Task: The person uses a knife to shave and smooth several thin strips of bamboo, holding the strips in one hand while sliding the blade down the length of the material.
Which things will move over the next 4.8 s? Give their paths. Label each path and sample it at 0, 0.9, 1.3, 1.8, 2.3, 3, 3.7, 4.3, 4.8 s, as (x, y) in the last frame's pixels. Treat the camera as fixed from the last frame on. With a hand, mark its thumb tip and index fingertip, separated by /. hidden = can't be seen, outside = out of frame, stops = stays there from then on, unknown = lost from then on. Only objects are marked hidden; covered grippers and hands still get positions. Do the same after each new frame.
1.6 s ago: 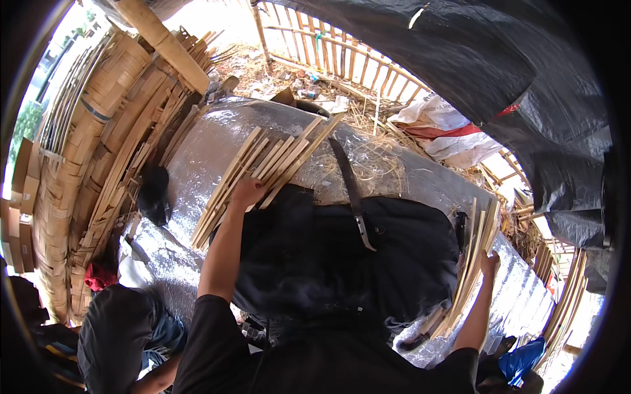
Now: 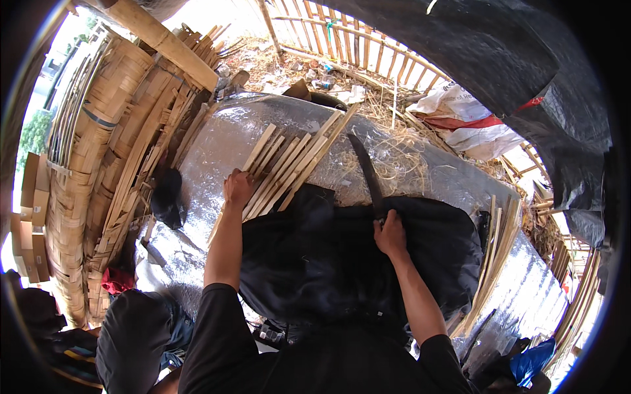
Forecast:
long steel knife: (372, 184) (374, 182) (416, 184) (416, 184) (416, 184) (390, 190) (417, 194) (422, 174) (400, 148)
thin bamboo strip: (240, 177) (285, 111) (339, 145) (405, 173) (388, 169) (373, 203) (369, 178) (409, 193) (422, 189)
left hand: (249, 177)/(249, 175) (278, 90)/(289, 90) (344, 97)/(348, 102) (358, 220)/(371, 198) (283, 216)/(320, 206) (211, 234)/(249, 259) (142, 172)/(185, 211) (292, 123)/(345, 138) (321, 141)/(355, 174)
right hand: (376, 223)/(389, 215) (377, 215)/(388, 213) (344, 214)/(340, 216) (374, 172)/(370, 180) (347, 176)/(338, 183) (368, 217)/(384, 210) (400, 199)/(393, 219) (400, 211)/(381, 228) (386, 194)/(372, 216)

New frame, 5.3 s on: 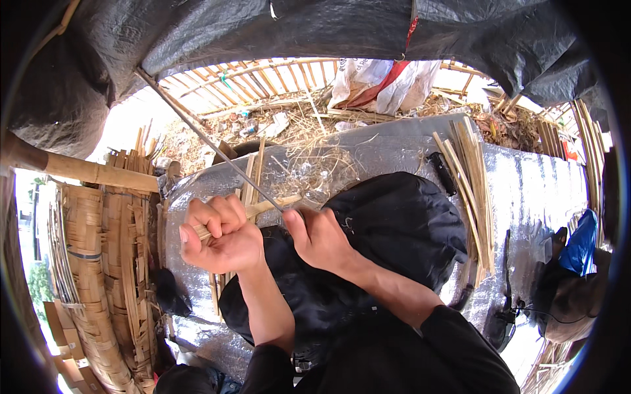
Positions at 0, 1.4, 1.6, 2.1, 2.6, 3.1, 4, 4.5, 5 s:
long steel knife: (237, 169) (302, 200) (286, 169) (253, 179) (219, 174) (276, 201) (269, 189) (243, 178) (317, 170)
thin bamboo strip: (253, 210) (253, 213) (240, 200) (218, 210) (230, 208) (235, 208) (234, 216) (242, 226) (249, 219)
left hand: (172, 228)/(211, 232) (168, 229)/(206, 235) (148, 209)/(193, 202) (141, 226)/(181, 223) (157, 216)/(196, 224) (163, 221)/(203, 225) (155, 239)/(190, 240) (160, 262)/(193, 260) (157, 253)/(191, 249)
right hand: (286, 213)/(296, 222) (326, 222)/(340, 240) (315, 208)/(321, 233) (289, 218)/(301, 236) (276, 216)/(294, 231) (296, 217)/(310, 228) (292, 215)/(301, 232) (283, 221)/(293, 235) (321, 203)/(324, 218)

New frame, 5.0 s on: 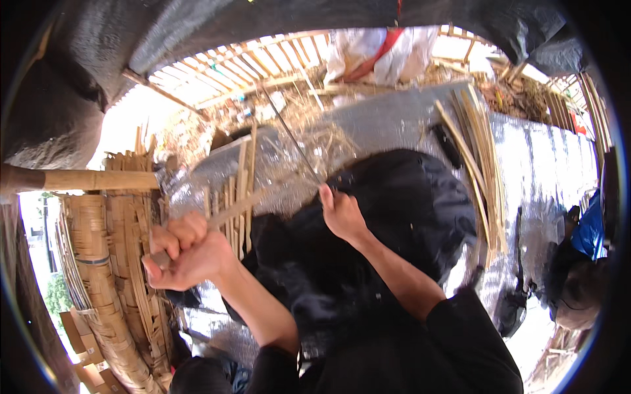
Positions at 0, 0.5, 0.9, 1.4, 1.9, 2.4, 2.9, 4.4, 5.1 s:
long steel knife: (302, 153) (225, 185) (224, 191) (225, 193) (230, 186) (279, 185) (266, 181) (307, 173) (196, 208)
thin bamboo strip: (229, 214) (235, 199) (234, 201) (234, 205) (238, 220) (245, 218) (238, 220) (234, 218) (231, 215)
left hand: (139, 259)/(173, 250) (131, 248)/(167, 245) (127, 249)/(163, 248) (135, 265)/(167, 261) (161, 292)/(196, 280) (163, 297)/(199, 280) (156, 288)/(185, 279) (138, 280)/(172, 269) (134, 273)/(174, 275)
right hand: (314, 186)/(320, 201) (283, 218)/(296, 225) (266, 225)/(278, 230) (281, 224)/(289, 236) (279, 223)/(296, 230) (301, 215)/(312, 229) (289, 217)/(303, 228) (324, 198)/(331, 219) (260, 244)/(278, 249)

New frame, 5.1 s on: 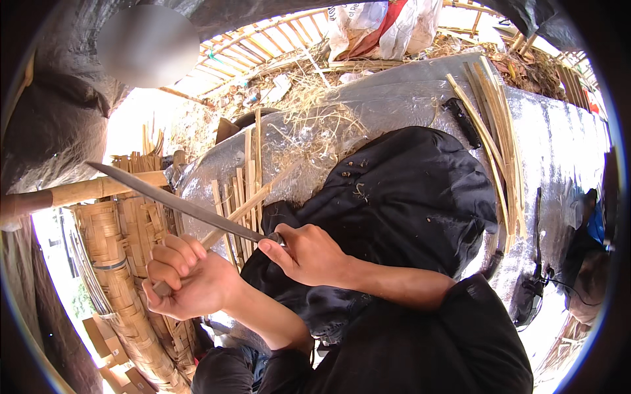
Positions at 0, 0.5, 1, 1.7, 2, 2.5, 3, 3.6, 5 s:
long steel knife: (197, 212) (282, 183) (213, 215) (310, 177) (307, 178) (213, 232) (240, 206) (282, 193) (239, 201)
thin bamboo strip: (231, 219) (236, 219) (230, 229) (238, 220) (235, 223) (235, 235) (239, 233) (235, 229) (237, 234)
left hand: (139, 290)/(179, 287) (153, 297)/(186, 291) (154, 299)/(180, 295) (153, 297)/(179, 296) (156, 299)/(183, 294) (161, 310)/(192, 304) (162, 298)/(193, 296) (163, 292)/(200, 289) (166, 299)/(196, 296)
right hand: (265, 244)/(287, 245) (305, 203)/(322, 217) (274, 228)/(298, 232) (319, 196)/(333, 212) (322, 196)/(337, 211) (281, 253)/(307, 253) (291, 231)/(314, 235) (307, 204)/(323, 217) (287, 225)/(305, 228)

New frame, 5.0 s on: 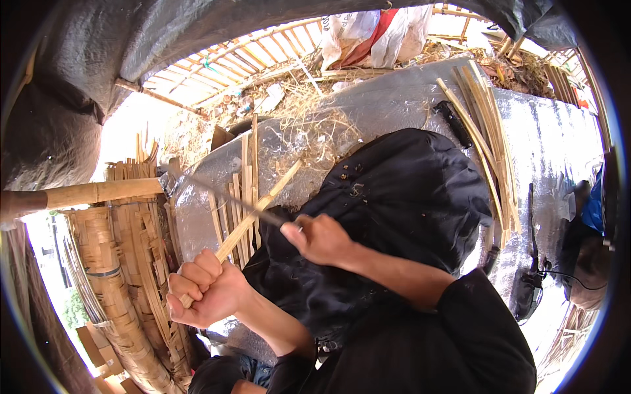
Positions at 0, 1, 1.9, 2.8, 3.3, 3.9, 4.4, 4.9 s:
long steel knife: (239, 203) (229, 206) (227, 216) (314, 170) (267, 195) (245, 206) (280, 188) (269, 179)
thin bamboo strip: (240, 231) (243, 226) (251, 229) (235, 227) (222, 234) (230, 231) (226, 228) (228, 218)
left hand: (166, 298)/(196, 296) (168, 295)/(196, 295) (188, 313)/(212, 304) (155, 302)/(178, 301) (151, 297)/(179, 299) (159, 298)/(183, 299) (154, 292)/(182, 293) (148, 292)/(173, 292)
right hand: (286, 226)/(304, 230) (290, 228)/(306, 232) (295, 235)/(315, 239) (334, 188)/(350, 203) (292, 208)/(304, 218) (284, 228)/(308, 233) (303, 205)/(323, 213) (305, 197)/(325, 208)

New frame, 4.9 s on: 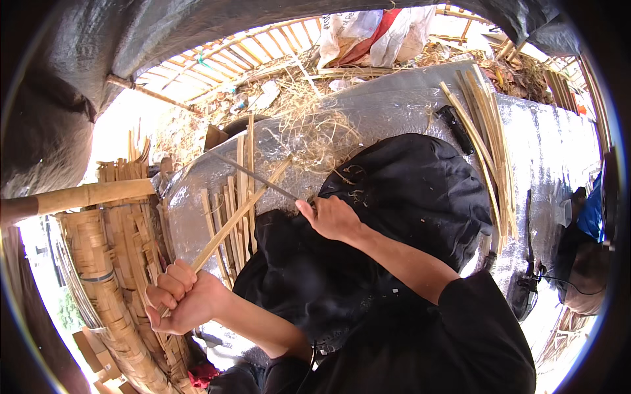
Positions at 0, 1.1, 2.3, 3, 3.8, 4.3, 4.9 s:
long steel knife: (268, 184) (302, 216) (302, 216) (302, 216) (302, 216) (299, 199) (298, 184)
thin bamboo strip: (226, 229) (322, 157) (175, 194) (208, 217) (326, 132) (241, 218) (195, 275)
left hand: (145, 309)/(171, 307) (277, 173)/(268, 161) (124, 222)/(145, 177) (141, 311)/(155, 309) (216, 205)/(224, 192) (151, 311)/(180, 297) (143, 359)/(174, 350)
right hand: (304, 201)/(324, 212) (375, 111)/(357, 123) (204, 183)/(203, 162) (285, 192)/(290, 181) (354, 108)/(344, 114) (286, 169)/(281, 184) (328, 192)/(339, 202)

